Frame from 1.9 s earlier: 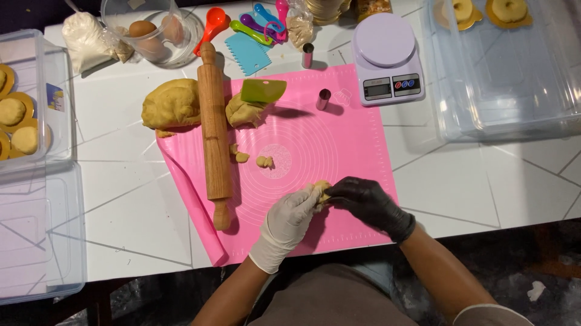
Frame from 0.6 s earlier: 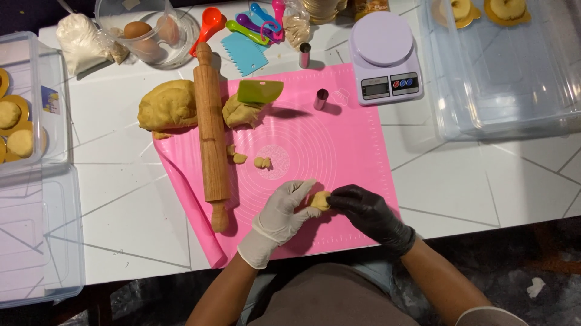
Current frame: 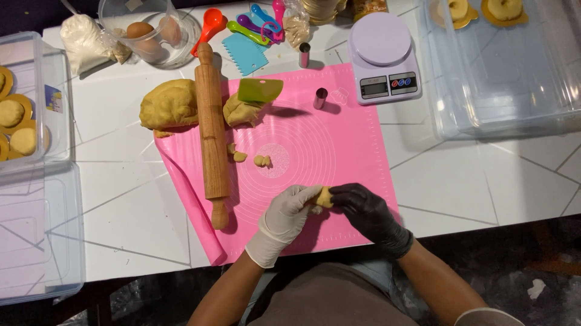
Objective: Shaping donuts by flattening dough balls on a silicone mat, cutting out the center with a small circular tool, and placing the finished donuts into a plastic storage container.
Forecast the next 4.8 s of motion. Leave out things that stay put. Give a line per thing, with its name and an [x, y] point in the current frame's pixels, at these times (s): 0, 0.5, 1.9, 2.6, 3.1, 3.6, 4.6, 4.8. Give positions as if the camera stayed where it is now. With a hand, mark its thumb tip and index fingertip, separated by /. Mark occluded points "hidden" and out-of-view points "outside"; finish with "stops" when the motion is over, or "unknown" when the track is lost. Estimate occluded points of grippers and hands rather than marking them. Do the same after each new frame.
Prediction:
small piece of yellow dough: [324, 197] [328, 193] [331, 188] stops
left hand: [320, 206]/[320, 188] [323, 203]/[327, 188] [327, 206]/[324, 180] [326, 201]/[330, 174] [327, 189]/[328, 192] [331, 198]/[321, 178] [329, 202]/[324, 180] [329, 197]/[317, 175]
right hand: [334, 204]/[330, 197] [336, 199]/[333, 191] [341, 195]/[339, 187] [344, 195]/[340, 195] [338, 195]/[334, 186] [340, 190]/[336, 179] [330, 196]/[326, 187] [332, 195]/[329, 176]

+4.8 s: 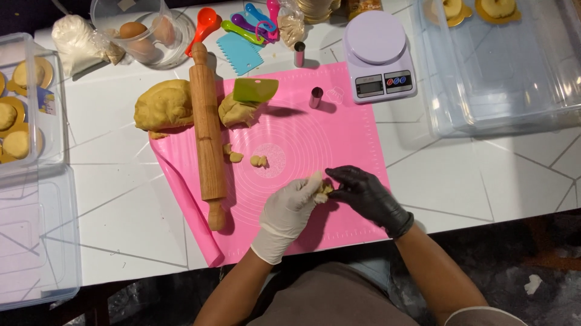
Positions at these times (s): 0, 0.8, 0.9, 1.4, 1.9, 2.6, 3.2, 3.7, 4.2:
wooden rolling pin: [208, 134] [208, 134] [208, 134] [208, 134] [208, 134] [208, 134] [208, 134] [209, 137] [185, 141]
left hand: [326, 199]/[314, 177] [323, 199]/[317, 193] [321, 198]/[317, 185] [317, 191]/[316, 183] [322, 195]/[318, 184] [314, 183]/[322, 191] [322, 192]/[311, 186] [236, 174]/[193, 156] [210, 191]/[177, 162]
right hand: [329, 196]/[326, 177] [332, 186]/[328, 178] [330, 189]/[326, 180] [321, 192]/[317, 188] [320, 190]/[317, 185] [325, 191]/[322, 186] [323, 187]/[321, 182] [312, 197]/[306, 180] [319, 199]/[318, 176]

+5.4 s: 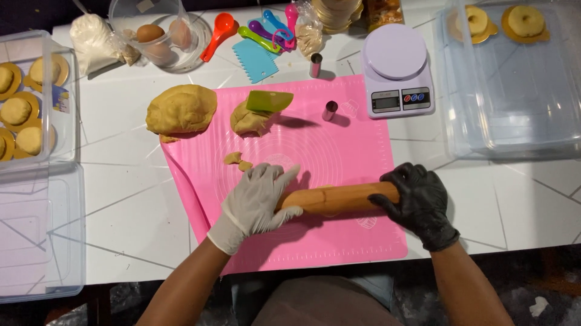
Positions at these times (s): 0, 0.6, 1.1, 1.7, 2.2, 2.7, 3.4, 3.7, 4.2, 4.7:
small piece of yellow dough: hidden [330, 201] [330, 201] [330, 201] [330, 201] [335, 171] [334, 195] [334, 195] [339, 166] [334, 170]
wooden rolling pin: [338, 199] [337, 216] [335, 188] [340, 216] [344, 209] [344, 165] [348, 223] [349, 220] [351, 161] [352, 182]
left hand: [301, 212]/[300, 167] [301, 235]/[295, 207] [296, 174]/[286, 156] [306, 227]/[297, 182] [305, 205]/[278, 164] [280, 116]/[237, 92] [315, 250]/[287, 194] [315, 238]/[289, 185] [291, 120]/[245, 94] [312, 179]/[273, 136]
right hand: [373, 198]/[383, 180] [376, 220]/[383, 195] [373, 169]/[389, 168] [383, 217]/[389, 193] [383, 201]/[394, 185] [385, 129]/[402, 120] [388, 231]/[398, 208] [390, 222]/[397, 204] [390, 121]/[400, 108] [384, 164]/[384, 144]

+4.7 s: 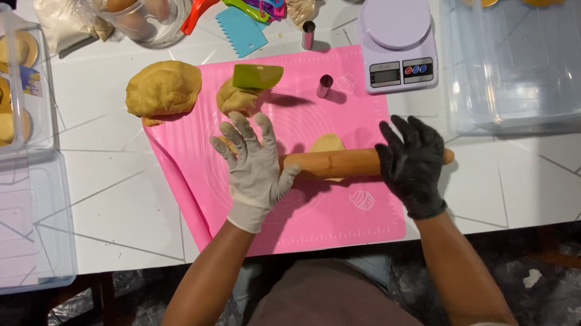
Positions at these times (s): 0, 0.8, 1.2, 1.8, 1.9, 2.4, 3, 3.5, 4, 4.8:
small piece of yellow dough: [328, 147] [328, 147] [329, 138] [332, 165] [331, 159] [333, 204] [330, 125] [331, 150] [331, 188] [315, 184]
wooden rolling pin: [347, 163] [341, 177] [340, 134] [343, 156] [342, 167] [344, 204] [342, 123] [345, 159] [341, 187] [337, 183]
left hand: [303, 161]/[260, 115] [296, 177]/[260, 130] [266, 86]/[205, 70] [287, 136]/[231, 101] [294, 155]/[248, 115] [304, 234]/[266, 189] [281, 83]/[226, 58] [303, 164]/[265, 120] [307, 210]/[290, 168] [301, 197]/[291, 161]
right hand: [380, 143]/[381, 122] [374, 166]/[383, 128] [372, 84]/[395, 39] [368, 137]/[383, 96] [368, 159]/[380, 119] [369, 231]/[387, 183] [364, 78]/[392, 31] [369, 160]/[378, 120] [341, 213]/[351, 177] [339, 195]/[331, 182]

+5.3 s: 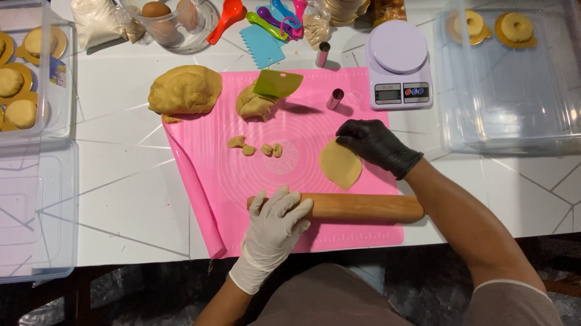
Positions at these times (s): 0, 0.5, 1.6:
wooden rolling pin: [348, 208] [348, 195] [347, 181]
left hand: [308, 214]/[308, 203] [304, 190]/[310, 172] [309, 184]/[276, 145]
right hand: [339, 141]/[340, 137] [378, 208]/[390, 178] [370, 194]/[391, 156]

